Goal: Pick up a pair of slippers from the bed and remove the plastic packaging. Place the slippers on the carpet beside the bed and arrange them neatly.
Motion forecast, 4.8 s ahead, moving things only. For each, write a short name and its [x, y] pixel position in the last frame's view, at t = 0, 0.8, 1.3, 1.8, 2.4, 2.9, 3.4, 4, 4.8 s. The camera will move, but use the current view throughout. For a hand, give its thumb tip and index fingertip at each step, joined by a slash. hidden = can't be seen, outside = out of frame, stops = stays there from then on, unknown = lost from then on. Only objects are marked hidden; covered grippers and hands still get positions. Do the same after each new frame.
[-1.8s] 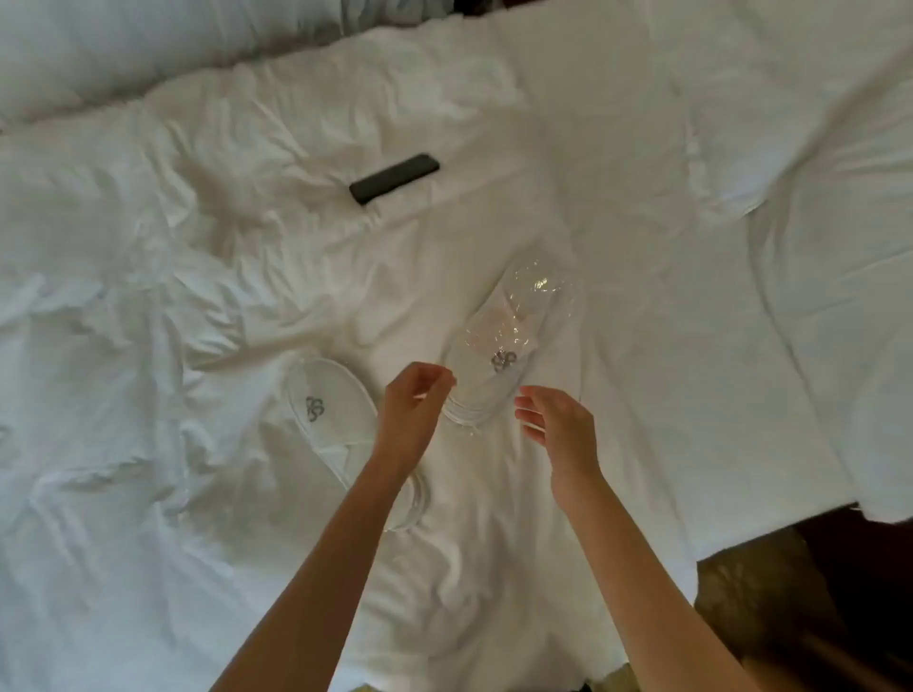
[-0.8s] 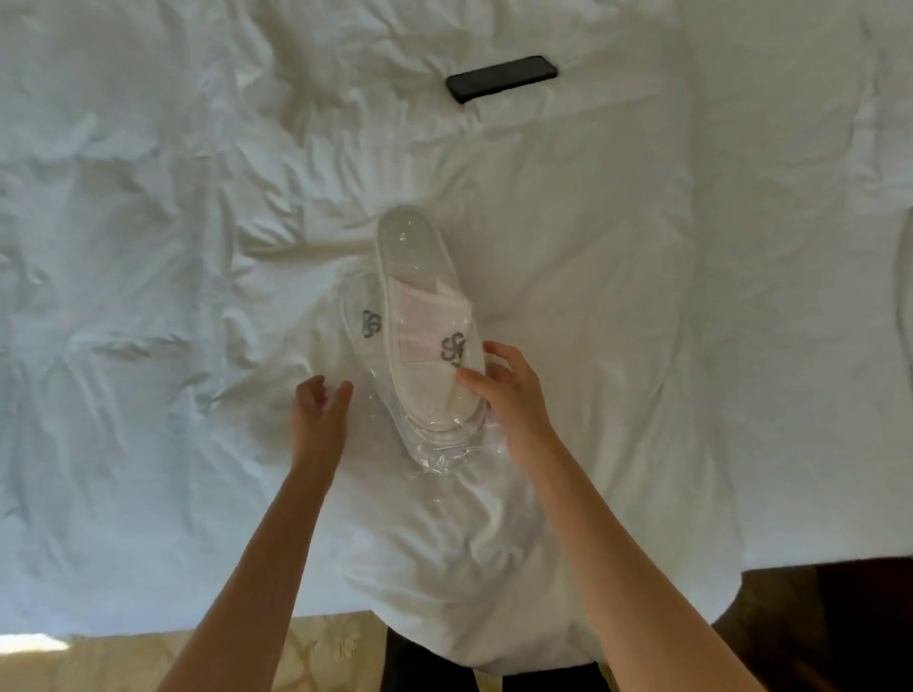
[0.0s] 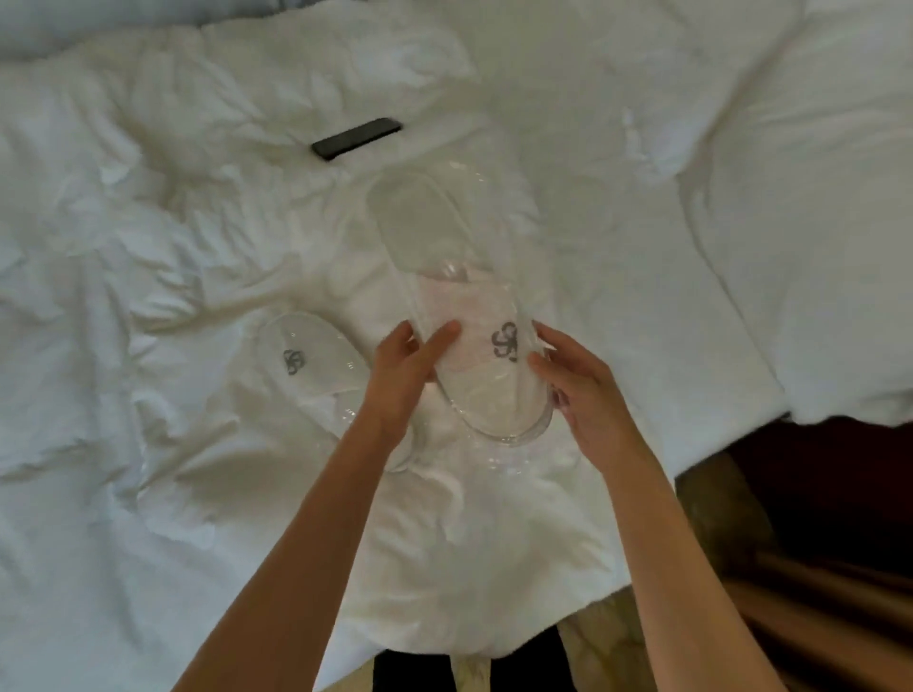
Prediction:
white slipper with grey logo: [459, 302] [759, 635] outside outside outside outside outside [574, 571] [540, 579]
clear plastic bag with pink print: [468, 307] [799, 676] outside [526, 505] [547, 552] hidden hidden hidden hidden
left hand: [455, 324]/[449, 319] [755, 663]/[733, 612] outside/[724, 653] [491, 459]/[495, 444] outside/[733, 680] outside [620, 686]/[622, 656] [552, 536]/[556, 525] [518, 537]/[518, 520]
right hand: [527, 357]/[521, 323] outside outside outside outside outside outside [591, 606]/[592, 613] [561, 618]/[571, 616]

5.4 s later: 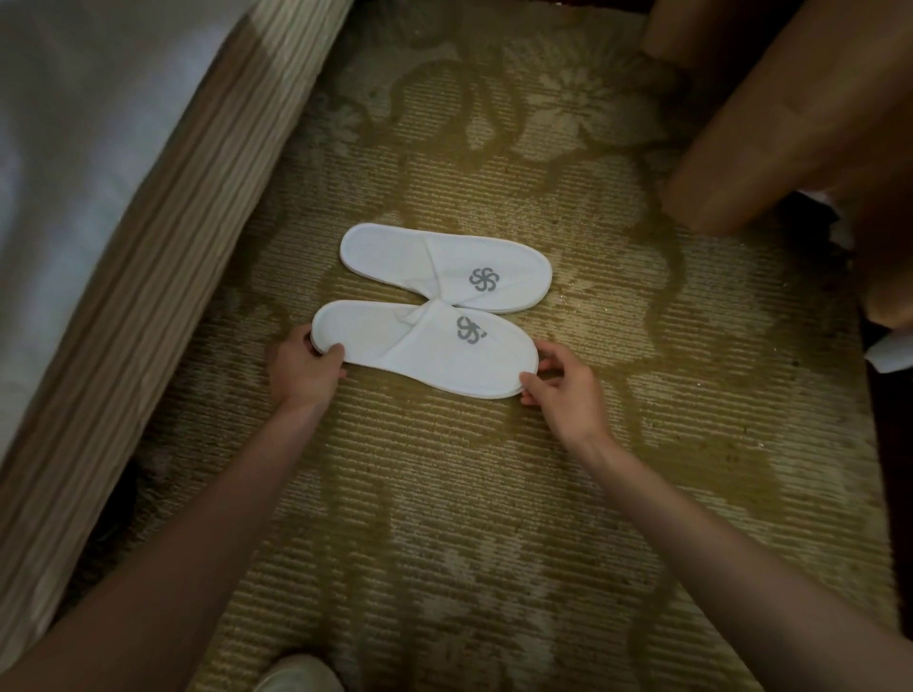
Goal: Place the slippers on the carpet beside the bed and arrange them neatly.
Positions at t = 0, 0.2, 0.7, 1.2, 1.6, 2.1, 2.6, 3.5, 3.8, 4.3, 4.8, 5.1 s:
white slipper with grey logo: [425, 347] [426, 346] [429, 316] [462, 202] [461, 216] [446, 291] [442, 278] [446, 272] [446, 272] [446, 272] [445, 267] [440, 267]
white slipper with grey logo: [447, 268] [447, 268] [447, 268] [447, 268] [447, 268] [447, 268] [447, 268] [447, 268] [430, 361] [432, 345] stops
left hand: [340, 347]/[323, 330] [342, 344]/[321, 327] [326, 308]/[305, 288] [372, 197]/[361, 183] [374, 220]/[369, 212] [350, 306]/[343, 297] [346, 291]/[337, 283] [404, 359]/[383, 323] [380, 404]/[363, 362] [386, 370]/[365, 333] [424, 318]/[407, 274] [412, 315]/[397, 272]
right hand: [524, 373]/[533, 339] [523, 374]/[533, 339] [542, 349]/[551, 318] [563, 238]/[569, 227] [559, 250]/[560, 251] [550, 322]/[553, 323] [548, 310]/[551, 309] [532, 322]/[550, 319] [514, 382]/[536, 342] [525, 358]/[555, 327] [500, 312]/[522, 277] [494, 314]/[513, 285]

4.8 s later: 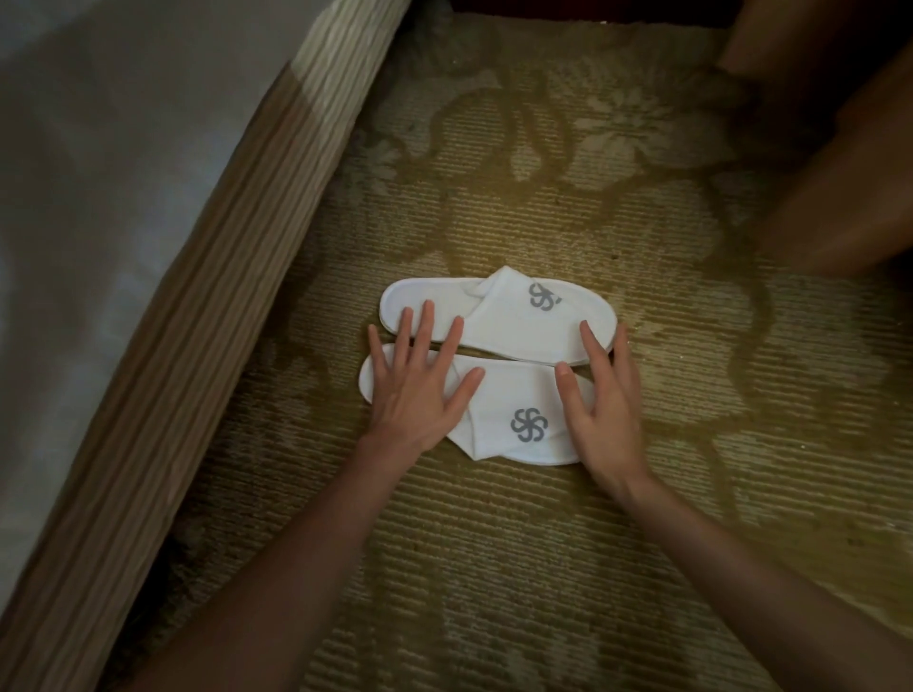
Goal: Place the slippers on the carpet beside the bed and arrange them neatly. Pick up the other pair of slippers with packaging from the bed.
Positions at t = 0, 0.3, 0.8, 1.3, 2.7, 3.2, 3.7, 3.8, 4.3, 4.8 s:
white slipper with grey logo: [498, 315] [492, 315] [437, 303] [435, 305] hidden hidden hidden hidden hidden hidden
white slipper with grey logo: [484, 408] [479, 405] [420, 391] [422, 392] hidden hidden hidden hidden hidden hidden
left hand: [475, 372]/[453, 321] [461, 368]/[443, 319] [400, 353]/[388, 308] [404, 347]/[390, 304] unknown
right hand: [562, 367]/[586, 324] [554, 368]/[574, 332] [490, 355]/[512, 324] [502, 348]/[518, 318] unknown

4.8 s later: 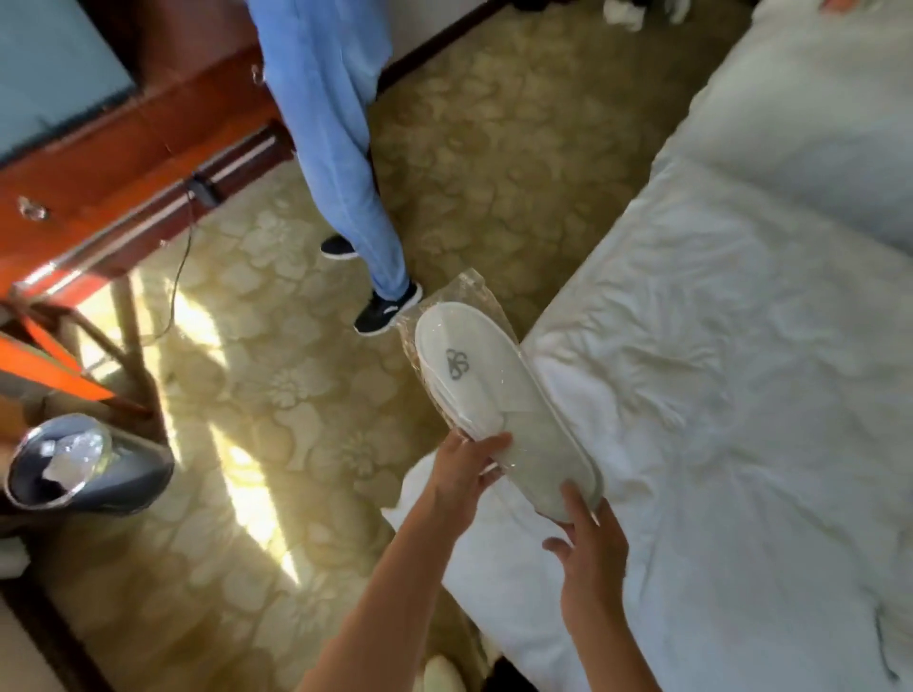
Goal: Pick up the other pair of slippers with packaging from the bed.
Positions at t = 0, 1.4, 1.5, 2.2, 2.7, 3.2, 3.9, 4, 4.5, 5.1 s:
white slipper with creased toe and grey logo: [504, 408] [717, 99] [727, 78] [867, 11] outside outside outside outside outside outside
clear plastic bag: [494, 394] [703, 106] [714, 85] [851, 34] outside outside outside outside outside outside
left hand: [512, 442]/[505, 418] [681, 94]/[675, 116] [692, 78]/[685, 100] [834, 21]/[829, 38] outside/[911, 40] outside outside outside outside outside
right hand: [558, 487]/[568, 476] [704, 192]/[706, 186] [718, 166]/[721, 159] [838, 92]/[841, 87] [877, 67]/[888, 61] outside outside outside outside outside

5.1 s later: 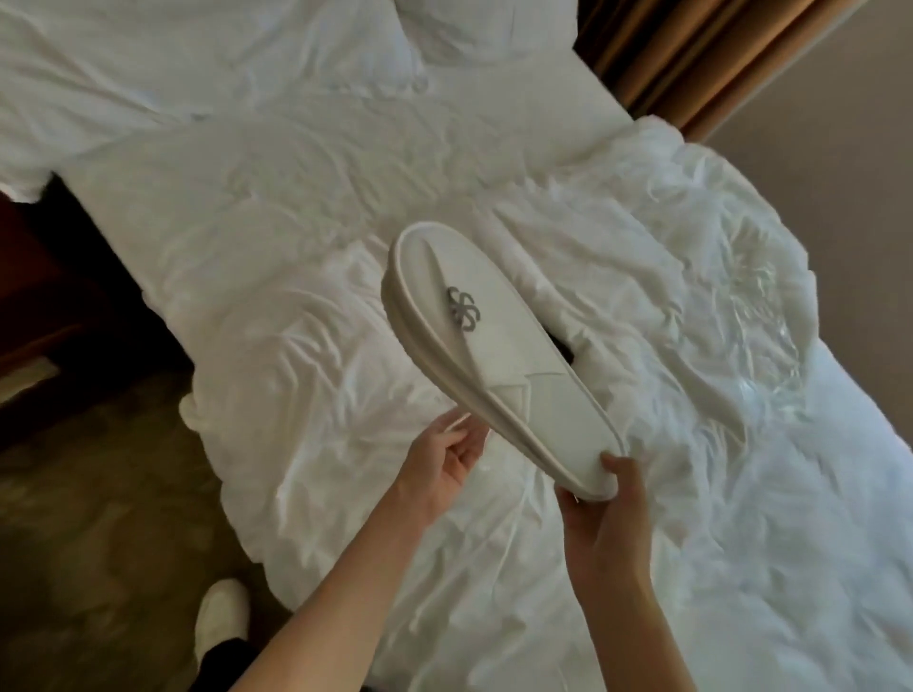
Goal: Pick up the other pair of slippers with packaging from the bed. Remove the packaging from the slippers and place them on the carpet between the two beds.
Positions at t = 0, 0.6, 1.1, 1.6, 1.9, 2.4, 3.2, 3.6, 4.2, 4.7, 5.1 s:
white slipper with creased toe and grey logo: [506, 364] [487, 429] [405, 439] [20, 668] outside outside outside outside outside outside outside
clear plastic bag: [521, 478] [539, 499] [509, 459] stops
left hand: [470, 438]/[480, 414] [483, 472]/[501, 463] [358, 483]/[379, 494] outside outside outside outside outside outside outside outside
right hand: [598, 459]/[590, 436] [569, 517]/[564, 497] [503, 516]/[496, 499] [200, 623]/[180, 606] outside outside outside outside [178, 646]/[147, 645] [188, 652]/[160, 651] outside

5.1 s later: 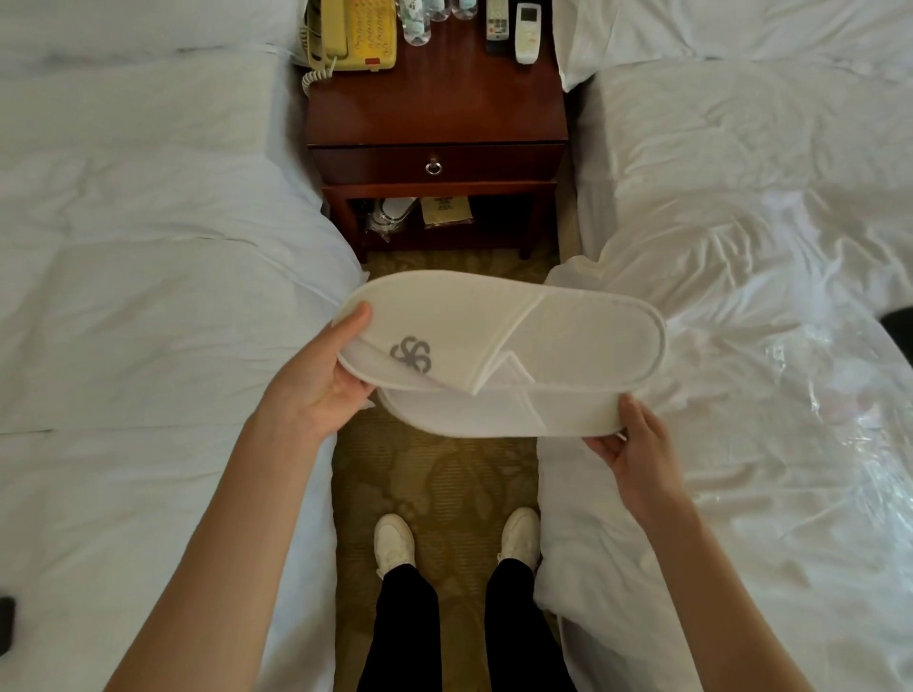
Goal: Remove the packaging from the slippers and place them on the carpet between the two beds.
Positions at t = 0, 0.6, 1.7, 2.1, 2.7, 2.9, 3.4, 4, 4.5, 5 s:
white slipper with creased toe and grey logo: [499, 332] [487, 341] [472, 373] [475, 376] [475, 377] [478, 377] stops
white slipper with half-hidden grey logo: [502, 412] [477, 437] [474, 411] [478, 414] stops
left hand: [376, 314]/[386, 302] [392, 322]/[397, 313] [438, 369]/[439, 363] [437, 367]/[427, 362] [442, 390]/[434, 370] [443, 388]/[436, 370] [437, 406]/[425, 390] [443, 404]/[428, 388] [440, 382]/[439, 367] [443, 402]/[439, 383]
right hand: [621, 399]/[599, 392] [601, 422]/[576, 414] [521, 407]/[517, 404] [518, 412]/[521, 410] [508, 393]/[517, 381] [514, 393]/[519, 385] [513, 408]/[522, 399] [517, 407]/[528, 396] [520, 391]/[525, 381] [522, 405]/[529, 393]

